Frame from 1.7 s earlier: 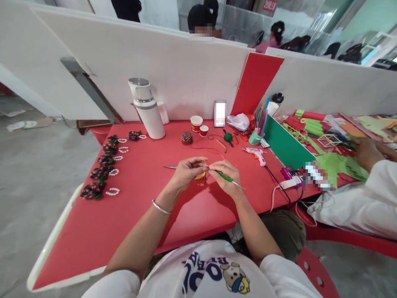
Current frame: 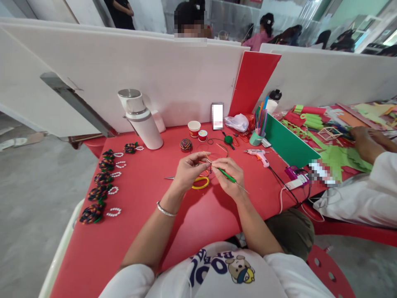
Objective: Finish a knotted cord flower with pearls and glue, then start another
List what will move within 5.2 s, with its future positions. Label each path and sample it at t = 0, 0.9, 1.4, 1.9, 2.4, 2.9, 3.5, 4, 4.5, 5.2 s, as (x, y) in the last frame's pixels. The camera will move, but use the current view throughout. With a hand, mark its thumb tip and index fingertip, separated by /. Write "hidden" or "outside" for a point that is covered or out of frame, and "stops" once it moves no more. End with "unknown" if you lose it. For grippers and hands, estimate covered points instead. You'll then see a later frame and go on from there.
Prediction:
green-handled crochet hook: (228, 176) (225, 182) (232, 177) (237, 176) (225, 180) (235, 176) (229, 179) (238, 177) (230, 175) (229, 177)
multicolored cord with knotted end: (208, 161) (209, 163) (208, 169) (208, 170) (212, 163) (209, 168) (214, 164) stops
left hand: (212, 164)/(210, 155) (212, 163)/(210, 156) (211, 169)/(210, 161) (208, 172)/(210, 162) (216, 164)/(210, 151) (209, 172)/(212, 160) (217, 167)/(213, 152) (210, 173)/(214, 161) (215, 175)/(217, 161) (216, 168)/(214, 157)
right hand: (215, 168)/(211, 167) (212, 171)/(209, 167) (218, 175)/(214, 172) (219, 175)/(216, 176) (215, 169)/(212, 165) (220, 175)/(217, 172) (216, 170)/(214, 166) (222, 176)/(219, 172) (218, 172)/(215, 170) (215, 169)/(211, 167)

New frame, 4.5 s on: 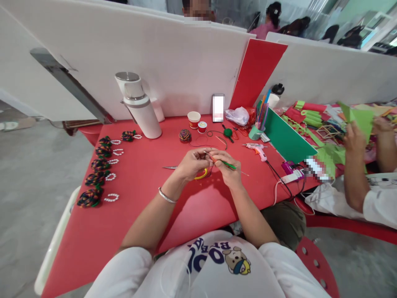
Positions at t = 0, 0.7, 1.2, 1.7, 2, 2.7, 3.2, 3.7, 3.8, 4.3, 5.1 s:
green-handled crochet hook: (228, 165) (228, 167) (227, 170) (239, 164) (230, 165) (237, 166) (234, 164) (236, 168) (235, 169) (236, 169) (226, 174)

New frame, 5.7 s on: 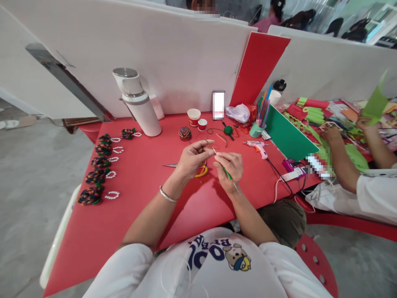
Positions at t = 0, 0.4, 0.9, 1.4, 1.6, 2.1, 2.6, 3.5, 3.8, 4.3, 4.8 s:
right hand: (216, 162)/(213, 158) (217, 163)/(215, 159) (215, 165)/(213, 161) (215, 167)/(211, 164) stops

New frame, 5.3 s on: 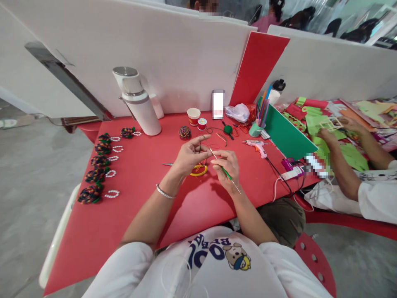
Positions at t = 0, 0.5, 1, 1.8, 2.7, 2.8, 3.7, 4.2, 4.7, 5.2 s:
green-handled crochet hook: (226, 172) (219, 168) (228, 162) (229, 164) (227, 162) (227, 162) (230, 165) (238, 163) (231, 163) (222, 166)
left hand: (215, 153)/(210, 136) (215, 154)/(211, 137) (215, 156)/(212, 138) (215, 158)/(210, 135) (212, 153)/(209, 135) (212, 153)/(209, 135) (212, 160)/(213, 144) (209, 162)/(213, 148) (214, 160)/(215, 143) (216, 152)/(212, 140)
right hand: (214, 166)/(209, 162) (210, 159)/(207, 154) (217, 157)/(212, 152) (219, 156)/(213, 153) (217, 155)/(212, 151) (216, 156)/(212, 153) (217, 163)/(214, 158) (223, 162)/(218, 161) (219, 159)/(213, 156) (213, 159)/(210, 152)

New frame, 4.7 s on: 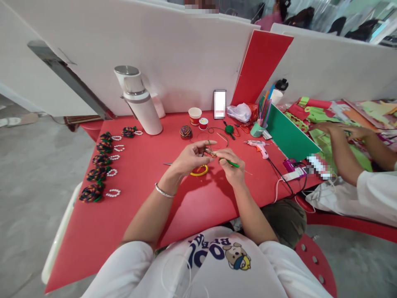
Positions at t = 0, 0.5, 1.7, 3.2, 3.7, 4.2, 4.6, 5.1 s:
green-handled crochet hook: (233, 163) (223, 167) (229, 166) (247, 158) (233, 165) (243, 162) (245, 158) (237, 162)
left hand: (216, 161)/(217, 143) (217, 153)/(214, 140) (216, 155)/(216, 142) (210, 163)/(216, 154) (216, 160)/(216, 139) (212, 165)/(219, 152) (211, 166)/(217, 153) (216, 166)/(220, 152)
right hand: (220, 160)/(214, 156) (215, 159)/(212, 152) (217, 160)/(212, 154) (234, 159)/(227, 160) (220, 158)/(215, 154) (228, 163)/(223, 159) (235, 160)/(226, 159) (228, 160)/(219, 157)

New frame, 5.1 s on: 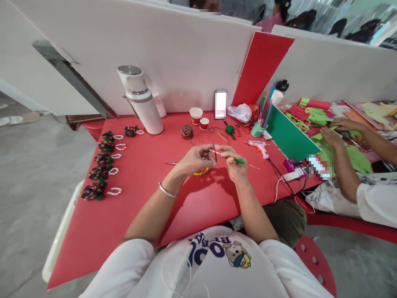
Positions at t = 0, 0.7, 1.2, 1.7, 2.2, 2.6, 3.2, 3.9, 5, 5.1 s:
green-handled crochet hook: (238, 161) (229, 166) (224, 167) (240, 165) (228, 166) (242, 163) (229, 168) (236, 161) (234, 160) (233, 164)
left hand: (217, 165)/(220, 151) (217, 155)/(216, 142) (220, 154)/(217, 143) (213, 157)/(215, 145) (221, 155)/(216, 137) (213, 160)/(217, 148) (220, 157)/(219, 140) (218, 162)/(220, 143) (217, 164)/(222, 147) (217, 161)/(219, 141)
right hand: (228, 159)/(219, 156) (217, 163)/(213, 158) (216, 160)/(214, 154) (225, 163)/(222, 160) (218, 157)/(216, 153) (227, 163)/(224, 160) (220, 158)/(217, 154) (229, 158)/(223, 156) (228, 157)/(221, 156) (222, 157)/(219, 154)

